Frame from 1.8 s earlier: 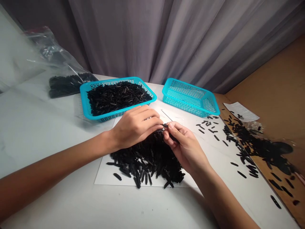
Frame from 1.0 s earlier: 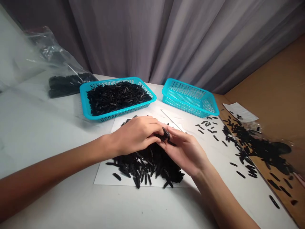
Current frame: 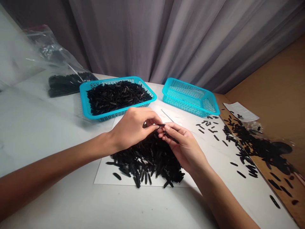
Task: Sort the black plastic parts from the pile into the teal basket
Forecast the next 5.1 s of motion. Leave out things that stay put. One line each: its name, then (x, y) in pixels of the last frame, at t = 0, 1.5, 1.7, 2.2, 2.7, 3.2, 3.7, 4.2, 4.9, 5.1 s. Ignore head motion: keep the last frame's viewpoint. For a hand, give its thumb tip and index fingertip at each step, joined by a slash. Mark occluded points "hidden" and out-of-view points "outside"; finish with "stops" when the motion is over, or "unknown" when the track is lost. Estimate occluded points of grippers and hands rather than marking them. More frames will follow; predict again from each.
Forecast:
small cluster of black plastic parts: (162, 127) (165, 132) (164, 133) (165, 131) (158, 124) (161, 127) stops
left hand: (155, 125)/(162, 125) (160, 135)/(162, 132) (158, 134)/(156, 134) (159, 131)/(160, 131) (157, 126)/(158, 124) (158, 128)/(160, 123) (159, 127)/(157, 121) (163, 127)/(164, 125) (162, 129)/(164, 126) (162, 130)/(163, 126)
right hand: (164, 125)/(162, 127) (162, 130)/(158, 121) (161, 131)/(156, 121) (160, 133)/(155, 121) (163, 130)/(160, 124) (163, 127)/(161, 128) (164, 125)/(163, 131) (165, 125)/(164, 131) (168, 124)/(165, 131) (165, 125)/(165, 130)

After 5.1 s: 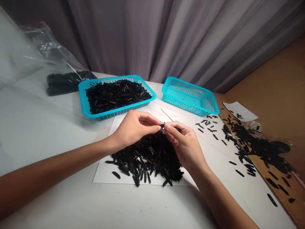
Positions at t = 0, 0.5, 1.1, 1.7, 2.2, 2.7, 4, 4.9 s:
left hand: (161, 129)/(163, 126) (163, 126)/(164, 123) (166, 126)/(168, 124) (161, 124)/(159, 120) (160, 127)/(158, 125) (160, 126)/(159, 126) (169, 171)/(167, 135) (158, 145)/(159, 138)
right hand: (164, 124)/(165, 129) (166, 124)/(166, 130) (168, 124)/(168, 130) (221, 101)/(215, 106) (164, 124)/(161, 127) (163, 125)/(163, 130) (135, 83)/(134, 85) (189, 136)/(177, 131)

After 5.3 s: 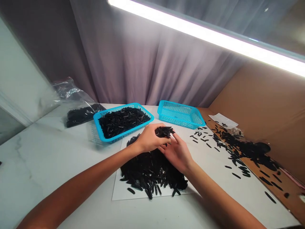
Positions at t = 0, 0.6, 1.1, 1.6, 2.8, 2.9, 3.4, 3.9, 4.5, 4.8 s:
handful of black plastic parts: (164, 132) (165, 143) (166, 148) (164, 147) (167, 144) stops
left hand: (170, 139)/(166, 137) (169, 148)/(173, 140) (166, 140)/(172, 140) (162, 132)/(162, 129) (163, 130)/(163, 129) (163, 130)/(163, 130) (159, 131)/(159, 127) (159, 128)/(158, 128) (160, 129)/(161, 130) (161, 129)/(159, 133)
right hand: (169, 130)/(161, 132) (162, 137)/(161, 134) (164, 134)/(163, 133) (161, 133)/(159, 134) (163, 132)/(163, 134) stops

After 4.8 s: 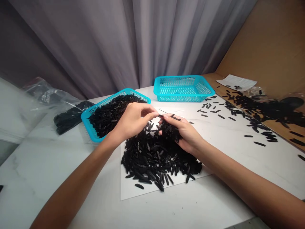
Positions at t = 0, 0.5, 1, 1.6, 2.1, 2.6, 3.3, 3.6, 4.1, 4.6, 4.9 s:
left hand: (158, 113)/(158, 118) (132, 95)/(132, 92) (160, 120)/(163, 121) (157, 113)/(159, 116) (161, 112)/(160, 118) (159, 121)/(158, 118) (157, 118)/(160, 117) (157, 117)/(160, 115) (158, 116)/(159, 116) (159, 116)/(158, 119) (139, 99)/(135, 90)

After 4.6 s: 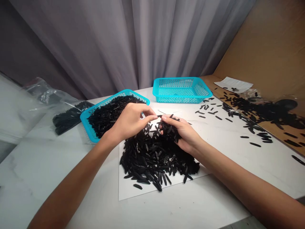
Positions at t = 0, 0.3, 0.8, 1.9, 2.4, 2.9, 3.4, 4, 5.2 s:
black plastic strip: hidden hidden (159, 117) (150, 106) hidden hidden hidden hidden hidden
left hand: (157, 117)/(156, 119) (138, 100)/(134, 91) (156, 118)/(159, 117) (146, 106)/(147, 106) (160, 127)/(163, 125) (155, 120)/(156, 120) (157, 119)/(158, 119) (160, 117)/(160, 115) (160, 116)/(160, 116)

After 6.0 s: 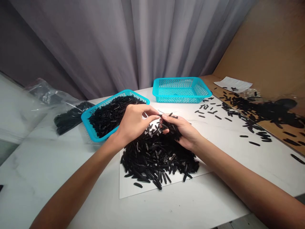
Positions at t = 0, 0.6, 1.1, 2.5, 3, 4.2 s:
left hand: (159, 115)/(160, 116) (159, 115)/(158, 115) (146, 107)/(145, 103) (156, 111)/(157, 114) (158, 113)/(159, 116) (157, 114)/(159, 114)

